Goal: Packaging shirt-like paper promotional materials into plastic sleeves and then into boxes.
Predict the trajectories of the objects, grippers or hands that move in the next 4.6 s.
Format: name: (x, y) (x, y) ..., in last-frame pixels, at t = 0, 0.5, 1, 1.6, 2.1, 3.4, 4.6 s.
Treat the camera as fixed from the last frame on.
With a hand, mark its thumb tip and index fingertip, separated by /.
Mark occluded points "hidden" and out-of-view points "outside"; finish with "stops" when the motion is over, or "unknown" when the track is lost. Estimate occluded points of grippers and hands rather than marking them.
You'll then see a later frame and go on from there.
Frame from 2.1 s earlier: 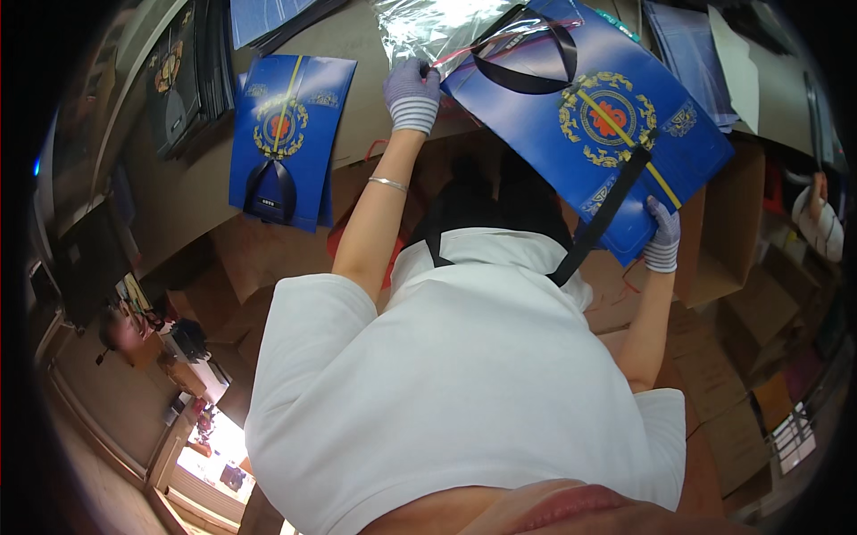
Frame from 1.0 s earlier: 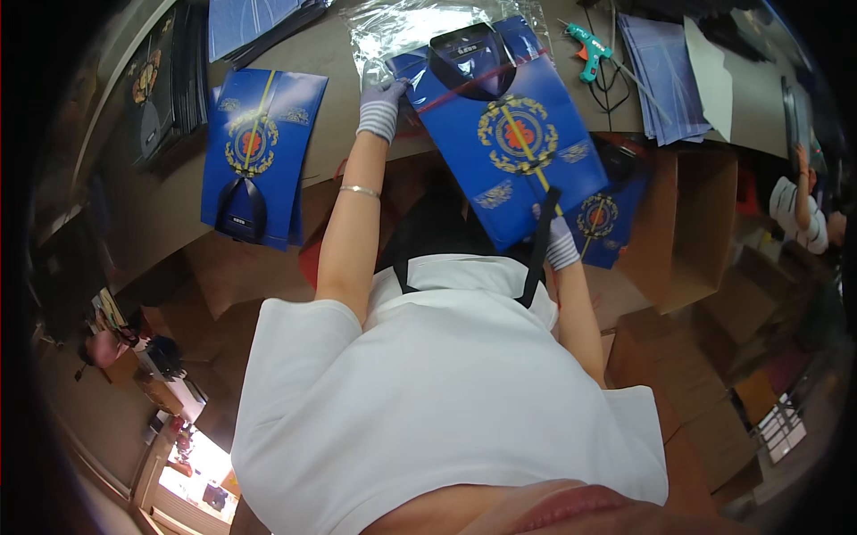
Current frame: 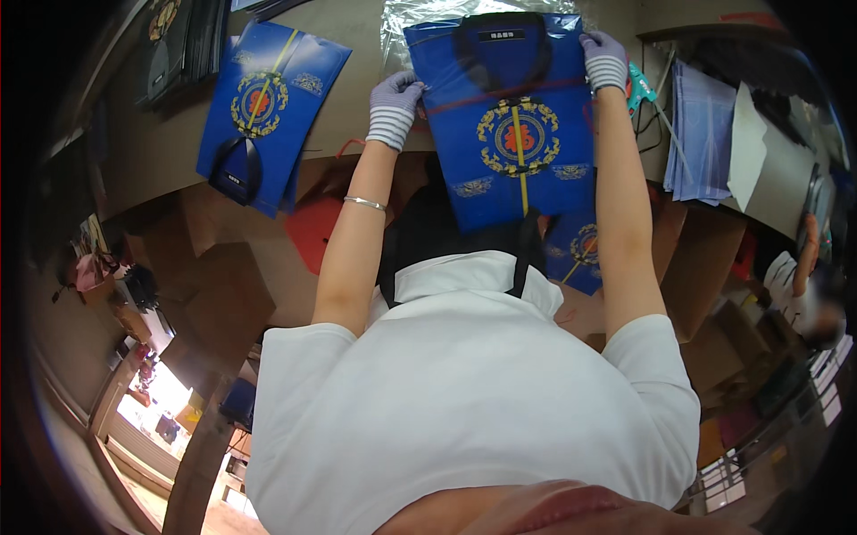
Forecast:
blue paper shirt with gold emblem: (513, 123) (504, 129) (496, 153) (500, 145) (519, 125) (676, 87) (555, 130)
clear plastic sleeve: (493, 47) (495, 57) (492, 66) (494, 71) (520, 122) (676, 87) (555, 130)
light blue paper trousers: (700, 134) (700, 134) (700, 134) (700, 134) (700, 134) (692, 158) (532, 87)
left hand: (422, 84)/(420, 77) (422, 125)/(422, 110) (423, 100)/(425, 92) (431, 96)/(434, 93) (443, 232)/(451, 227) (523, 132)/(524, 123) (545, 143)/(544, 137)
right hand: (587, 39)/(594, 36) (603, 130)/(605, 126) (603, 125)/(606, 117) (611, 104)/(614, 99) (574, 239)/(560, 230) (695, 193)/(685, 204) (521, 166)/(522, 168)

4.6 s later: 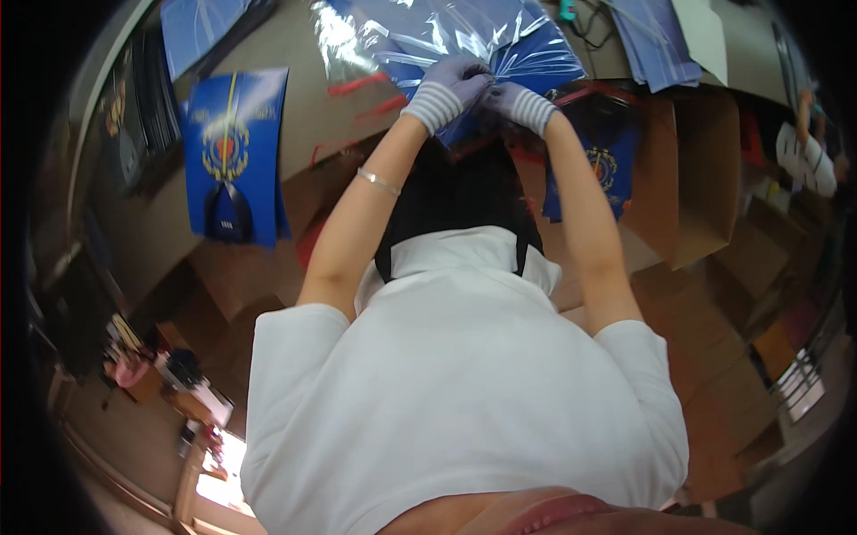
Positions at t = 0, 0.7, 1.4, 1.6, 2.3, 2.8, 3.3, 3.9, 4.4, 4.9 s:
blue paper shirt with gold emblem: (469, 47) (425, 88) (374, 89) (377, 56) (597, 104) (599, 155) (510, 176) stops
blue paper shirt with gold emblem: (233, 154) (233, 154) (233, 154) (233, 154) (233, 154) (245, 145) (285, 165) (631, 23) (611, 127) (613, 124)
clear plastic sleeve: (469, 47) (426, 91) (374, 89) (377, 56) (597, 104) (599, 155) (510, 176) stops
clear plastic sleeve: hidden hidden hidden hidden (389, 29) (389, 29) (389, 29) (391, 37) (400, 17) (401, 18)
light blue paper trousers: (462, 33) (445, 63) (403, 61) (399, 39) (586, 89) (611, 172) (575, 167) stops
left hand: (494, 77)/(492, 73) (423, 158)/(422, 148) (355, 126)/(391, 111) (315, 126)/(345, 99) (309, 123)/(340, 102) (292, 138)/(274, 132) (313, 214)/(305, 195) (435, 89)/(432, 76) (442, 34)/(440, 44) (433, 35)/(434, 43)
right hand: (484, 109)/(486, 111) (426, 157)/(426, 150) (475, 147)/(465, 138) (538, 83)/(533, 77) (698, 182)/(700, 155) (576, 140)/(576, 141) (425, 87)/(406, 120) (681, 120)/(676, 102) (621, 218)/(637, 210) (626, 223)/(642, 213)

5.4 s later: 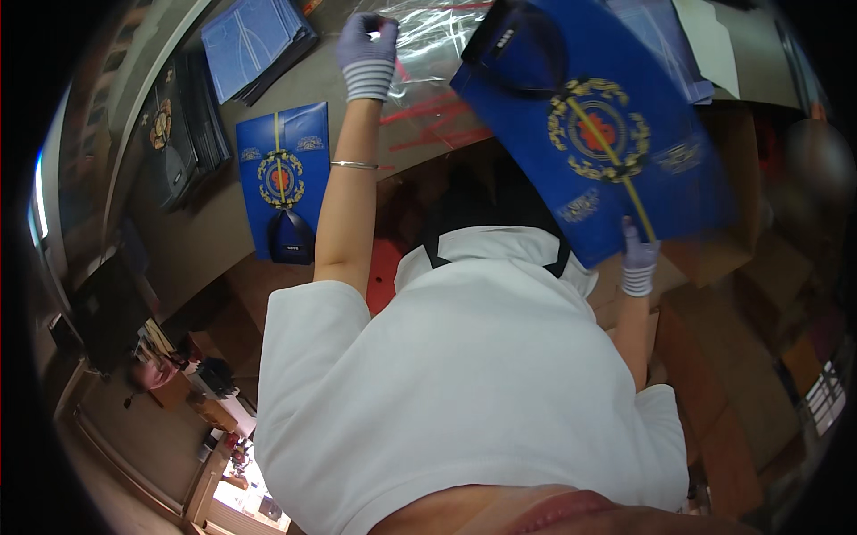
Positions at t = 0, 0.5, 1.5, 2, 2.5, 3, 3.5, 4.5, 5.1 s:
blue paper shirt with gold emblem: (596, 127) (544, 173) (564, 137) (568, 132) (511, 123) (503, 116) (494, 109) (456, 108) (470, 49)
clear plastic sleeve: (431, 37) (419, 43) (421, 59) (421, 61) (431, 42) (427, 38) (436, 40) (452, 105) (469, 47)
left hand: (393, 21)/(381, 22) (423, 73)/(419, 72) (427, 98)/(416, 92) (426, 105)/(421, 103) (411, 90)/(409, 86) (405, 77)/(406, 76) (397, 84)/(394, 84) (467, 221)/(463, 223) (491, 221)/(491, 219)
right hand: (628, 220)/(630, 212) (632, 220)/(628, 208) (618, 199)/(621, 183) (616, 197)/(627, 182) (555, 194)/(553, 191) (446, 38)/(439, 29) (515, 7)/(523, 3) (569, 173)/(563, 165) (530, 127)/(512, 116)

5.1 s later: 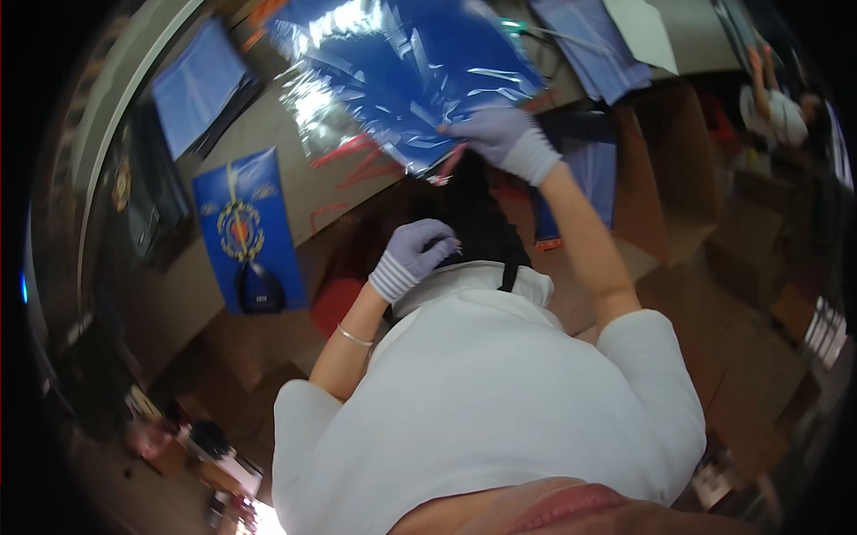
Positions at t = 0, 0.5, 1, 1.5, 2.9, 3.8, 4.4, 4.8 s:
blue paper shirt with gold emblem: (402, 67) (455, 31) (446, 54) (431, 116) (393, 155) (453, 69) (572, 179) (549, 196)
clear plastic sleeve: (402, 67) (455, 31) (446, 54) (431, 116) (393, 155) (453, 69) (572, 179) (549, 196)
light blue paper trousers: (593, 47) (596, 57) (602, 134) (414, 99) (396, 133) (383, 84) hidden hidden
left hand: (450, 241)/(451, 240) (455, 138)/(449, 130) (452, 102)/(452, 104) (485, 136)/(486, 130) (392, 208)/(408, 209) (316, 194)/(340, 169) (333, 182)/(333, 177) (275, 220)/(269, 220)
right hand: (476, 140)/(457, 132) (620, 94)/(619, 105) (606, 208)/(604, 207) (473, 141)/(463, 138) (598, 212)/(595, 202) (455, 77)/(457, 62) (583, 192)/(585, 177) (494, 180)/(488, 172)

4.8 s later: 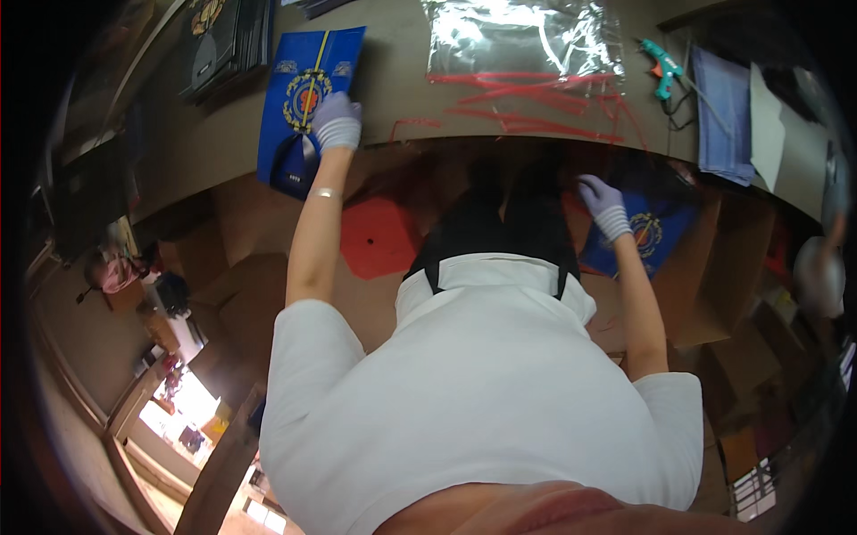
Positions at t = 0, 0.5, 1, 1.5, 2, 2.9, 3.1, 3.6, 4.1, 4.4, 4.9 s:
blue paper shirt with gold emblem: (307, 107) (464, 104) (730, 199) (630, 166) (595, 198) (598, 156) (601, 154) (587, 146) (598, 139) (599, 138) (608, 135)
clear plastic sleeve: (520, 43) (520, 43) (521, 41) (517, 29) (523, 29) (497, 38) (509, 37) (549, 52) (571, 58) (583, 80) (604, 132)
left hand: (352, 108)/(344, 105) (443, 206)/(448, 188) (540, 69)/(536, 66) outside (519, 46)/(506, 43) (455, 79)/(454, 72) (472, 82)/(472, 75) (500, 71)/(500, 73) (507, 72)/(500, 72) (523, 114)/(518, 114) (548, 240)/(544, 238)
right hand: (582, 186)/(580, 175) (549, 137)/(548, 130) (709, 297)/(719, 287) (643, 259)/(655, 241) (667, 273)/(665, 255) (631, 234)/(631, 231) (625, 232)/(626, 224) (603, 242)/(600, 251) (656, 69)/(656, 67) (663, 114)/(661, 113) (647, 224)/(644, 230)

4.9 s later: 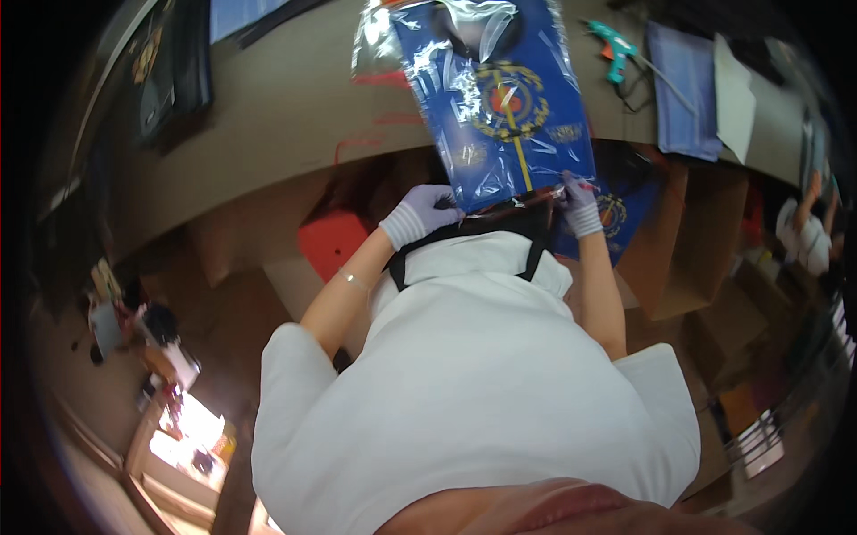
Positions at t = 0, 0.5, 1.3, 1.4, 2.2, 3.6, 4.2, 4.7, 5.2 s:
blue paper shirt with gold emblem: (501, 99) (494, 63) (488, 56) (492, 58) (463, 68) (484, 102) (459, 106) (455, 86) (430, 89)
clear plastic sleeve: (498, 96) (494, 63) (488, 56) (492, 58) (469, 69) (484, 102) (459, 106) (455, 86) (430, 89)
light blue paper trousers: (684, 91) (684, 91) (695, 204) (680, 201) (535, 177) (473, 84) (450, 81) (449, 58) (416, 69)
left hand: (458, 214)/(455, 213) (490, 220)/(492, 220) (509, 104)/(509, 105) (516, 102)/(514, 104) (515, 110)/(511, 103) (428, 160)/(434, 164) (409, 167)/(422, 170) (328, 142)/(357, 119) (377, 122)/(366, 75)
right hand: (570, 180)/(569, 186) (532, 165)/(524, 152) (659, 255)/(657, 249) (644, 261)/(643, 256) (508, 234)/(499, 223) (445, 175)/(442, 163) (626, 217)/(628, 207) (552, 104)/(544, 108) (479, 170)/(487, 141)

